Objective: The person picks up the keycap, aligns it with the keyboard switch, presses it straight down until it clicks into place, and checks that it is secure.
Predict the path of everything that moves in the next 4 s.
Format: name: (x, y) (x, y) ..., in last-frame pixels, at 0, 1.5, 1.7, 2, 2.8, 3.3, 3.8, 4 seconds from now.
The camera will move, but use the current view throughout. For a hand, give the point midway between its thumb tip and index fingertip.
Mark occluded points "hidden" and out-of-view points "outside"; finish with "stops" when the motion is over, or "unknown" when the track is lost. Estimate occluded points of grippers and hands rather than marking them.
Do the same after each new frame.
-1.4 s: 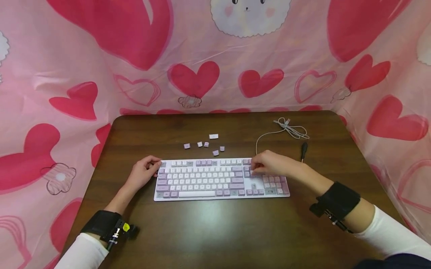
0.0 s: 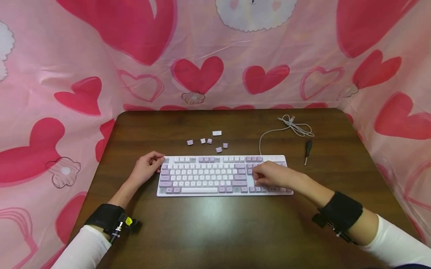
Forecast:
right hand: (257, 185) (256, 187) (256, 186) (255, 186) (243, 158) (222, 138) (216, 134) unknown

